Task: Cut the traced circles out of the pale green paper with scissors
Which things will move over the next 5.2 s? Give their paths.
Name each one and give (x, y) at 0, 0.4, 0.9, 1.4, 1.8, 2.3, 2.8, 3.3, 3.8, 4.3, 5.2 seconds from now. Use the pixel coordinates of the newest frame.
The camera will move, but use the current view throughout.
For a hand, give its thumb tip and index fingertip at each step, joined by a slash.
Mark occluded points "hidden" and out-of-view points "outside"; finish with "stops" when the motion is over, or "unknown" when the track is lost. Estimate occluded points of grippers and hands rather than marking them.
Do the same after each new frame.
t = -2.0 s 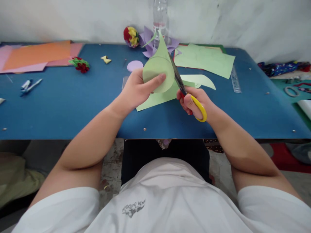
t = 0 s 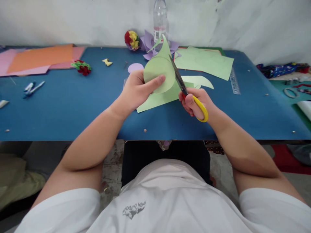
pale green paper circle: (159, 74) (159, 73) (159, 72) (158, 71) (156, 70) (155, 70) (156, 70) (154, 71) (157, 75) (159, 77) (159, 77)
left hand: (170, 76)/(157, 87) (166, 73)/(155, 87) (163, 73)/(154, 87) (165, 71)/(154, 86) (166, 65)/(153, 86) (166, 65)/(153, 85) (159, 66)/(153, 83) (164, 68)/(156, 79) (167, 75)/(159, 83) (169, 76)/(159, 86) (169, 76)/(159, 86)

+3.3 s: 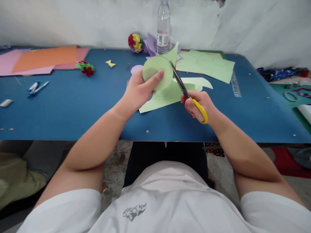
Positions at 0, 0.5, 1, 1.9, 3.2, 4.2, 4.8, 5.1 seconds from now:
pale green paper circle: (158, 73) (161, 78) (162, 80) (163, 79) (162, 75) (162, 77) stops
left hand: (168, 71)/(160, 81) (170, 77)/(162, 85) (173, 79)/(162, 88) (173, 79)/(163, 88) (169, 76)/(160, 87) (169, 75)/(162, 85) (174, 79)/(166, 84) (172, 77)/(164, 86)

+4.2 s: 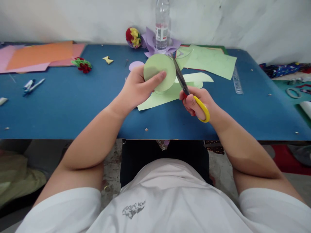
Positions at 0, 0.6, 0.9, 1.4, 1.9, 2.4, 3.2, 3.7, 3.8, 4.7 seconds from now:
left hand: (167, 71)/(160, 81) (173, 75)/(165, 81) (171, 73)/(162, 82) (167, 72)/(158, 84) (166, 70)/(158, 84) (167, 69)/(157, 84) (165, 65)/(155, 82) (165, 65)/(155, 83) (164, 67)/(155, 83) (167, 70)/(160, 80)

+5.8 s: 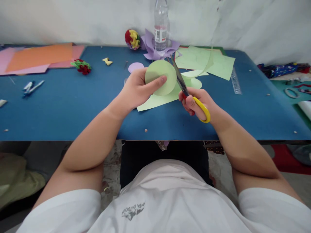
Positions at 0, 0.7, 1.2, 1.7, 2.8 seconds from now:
right hand: (185, 100)/(183, 104) (184, 99)/(182, 104) (183, 98)/(183, 104) (184, 99)/(185, 105) (182, 97)/(190, 105)

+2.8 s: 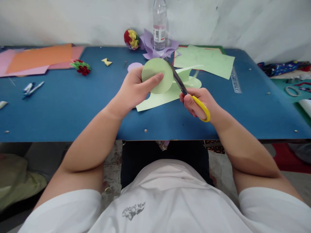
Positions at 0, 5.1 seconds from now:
pale green sheet with circular cutouts: (169, 94) (171, 83)
left hand: (166, 73)/(157, 84) (157, 73)/(162, 74)

